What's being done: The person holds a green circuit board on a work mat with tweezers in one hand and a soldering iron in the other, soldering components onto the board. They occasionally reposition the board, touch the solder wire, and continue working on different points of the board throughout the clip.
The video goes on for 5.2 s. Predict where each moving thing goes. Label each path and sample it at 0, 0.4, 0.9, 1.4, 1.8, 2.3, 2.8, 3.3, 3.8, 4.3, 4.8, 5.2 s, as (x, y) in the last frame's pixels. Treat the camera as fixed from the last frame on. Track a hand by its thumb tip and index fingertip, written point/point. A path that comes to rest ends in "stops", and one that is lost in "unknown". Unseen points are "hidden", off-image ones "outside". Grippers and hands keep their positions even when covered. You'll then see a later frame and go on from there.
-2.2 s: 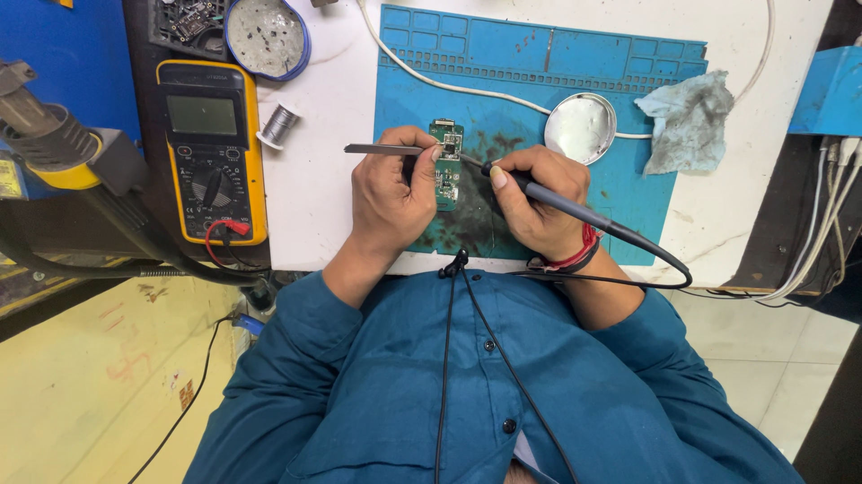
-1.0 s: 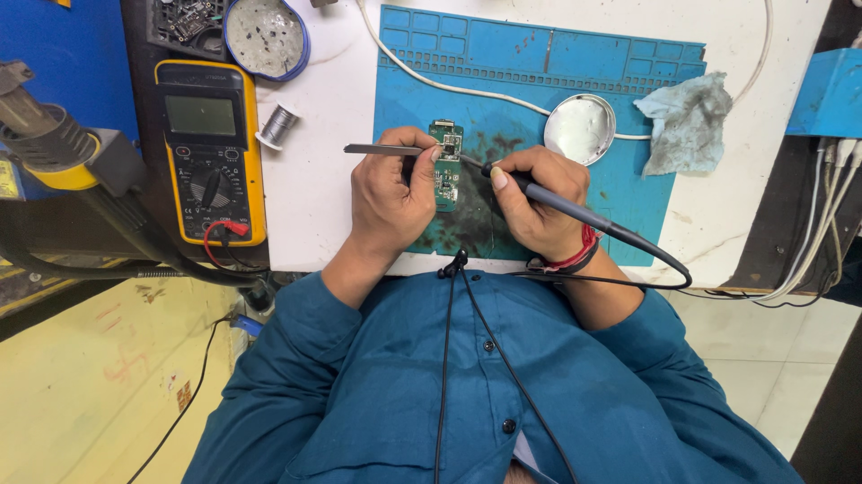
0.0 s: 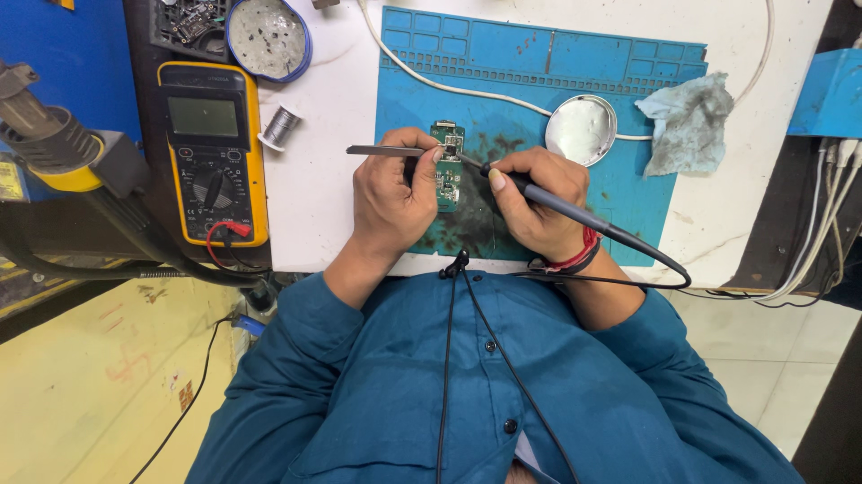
green circuit board: (448, 168) (448, 168) (448, 168) (448, 168) (448, 168) (445, 151) (468, 142) stops
metal tweezers: (394, 151) (393, 150) (393, 149) (393, 148) (365, 135) (341, 129) (358, 125) (384, 129) (399, 137) stops
soldering iron: (556, 203) (555, 203) (552, 205) (556, 207) (526, 201) (474, 179) (557, 158) (546, 193) stops
right hand: (495, 173)/(499, 170) (494, 174)/(498, 172) (491, 175)/(495, 171) (498, 174)/(500, 172) (487, 165)/(491, 148) (438, 182)/(457, 126) (511, 116)/(526, 87) (487, 159)/(496, 148) stops

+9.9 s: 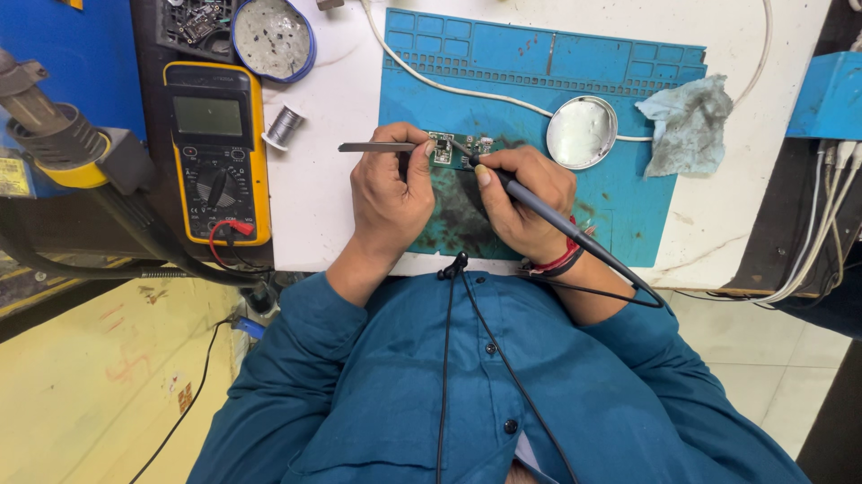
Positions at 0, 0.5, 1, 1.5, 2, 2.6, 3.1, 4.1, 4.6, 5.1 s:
right hand: (478, 168)/(486, 158) (475, 167)/(482, 157) (475, 168)/(482, 156) (481, 171)/(486, 166) (481, 171)/(487, 168) (483, 167)/(489, 162) (484, 172)/(490, 170) (486, 172)/(491, 174) stops

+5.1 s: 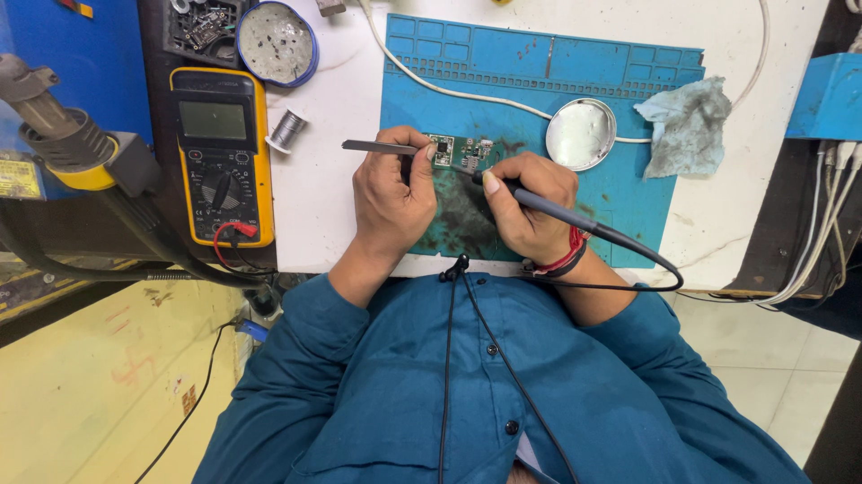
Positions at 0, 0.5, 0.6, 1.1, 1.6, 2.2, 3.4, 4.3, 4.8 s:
green circuit board: (461, 153) (453, 146) (451, 144) (451, 144) (455, 137) (451, 134) stops
metal tweezers: (388, 148) (373, 152) (375, 149) (355, 145) (378, 149) (373, 153) (391, 145) stops
soldering iron: (544, 206) (528, 210) (521, 211) (504, 195) (492, 196) (490, 195) (549, 206) (552, 203) (556, 192)
left hand: (429, 144)/(423, 142) (424, 147)/(417, 140) (424, 146)/(420, 139) (403, 139)/(399, 130) (426, 148)/(424, 143) (421, 151)/(419, 145) (433, 144)/(425, 140) stops
right hand: (489, 173)/(494, 177) (485, 168)/(485, 153) (479, 169)/(482, 154) (478, 174)/(484, 149) (471, 173)/(470, 141) (466, 175)/(469, 140) (496, 173)/(500, 171) (496, 170)/(500, 173) (502, 163)/(503, 165)

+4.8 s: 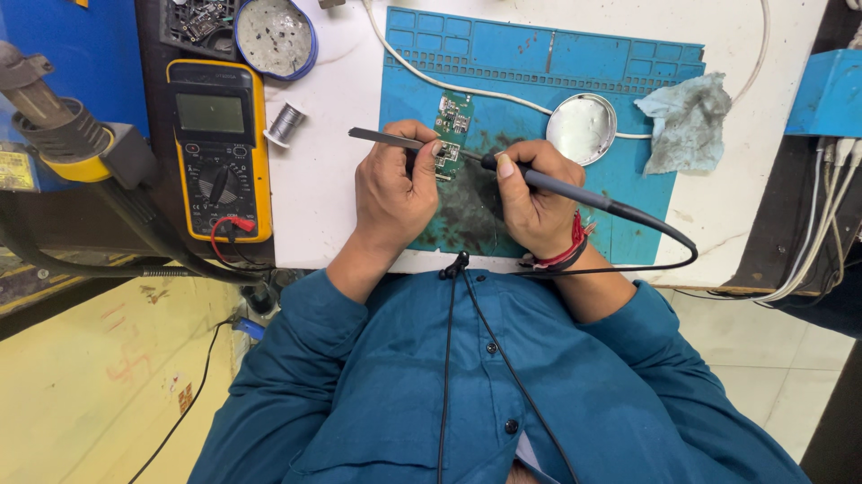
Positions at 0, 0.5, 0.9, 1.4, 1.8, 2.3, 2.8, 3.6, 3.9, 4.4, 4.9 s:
metal tweezers: (395, 140) (395, 141) (392, 141) (393, 142) (392, 141) (391, 140) (391, 141) (391, 140) (391, 140) (373, 116) (354, 89)
left hand: (436, 141)/(428, 136) (436, 141)/(428, 136) (432, 138)/(426, 136) (434, 138)/(428, 136) (433, 141)/(427, 136) (433, 138)/(427, 134) (432, 139)/(426, 137) (431, 139)/(425, 134) (431, 139)/(425, 135) (386, 17)/(367, 0) (388, 95)/(388, 89)
right hand: (503, 157)/(504, 161) (500, 161)/(503, 166) (500, 159)/(501, 160) (501, 159)/(502, 160) (499, 159)/(501, 160) (496, 160)/(497, 161) (496, 159)/(498, 160) (495, 160)/(496, 159) (495, 160)/(496, 161) (501, 155)/(500, 153) (510, 150)/(507, 139)

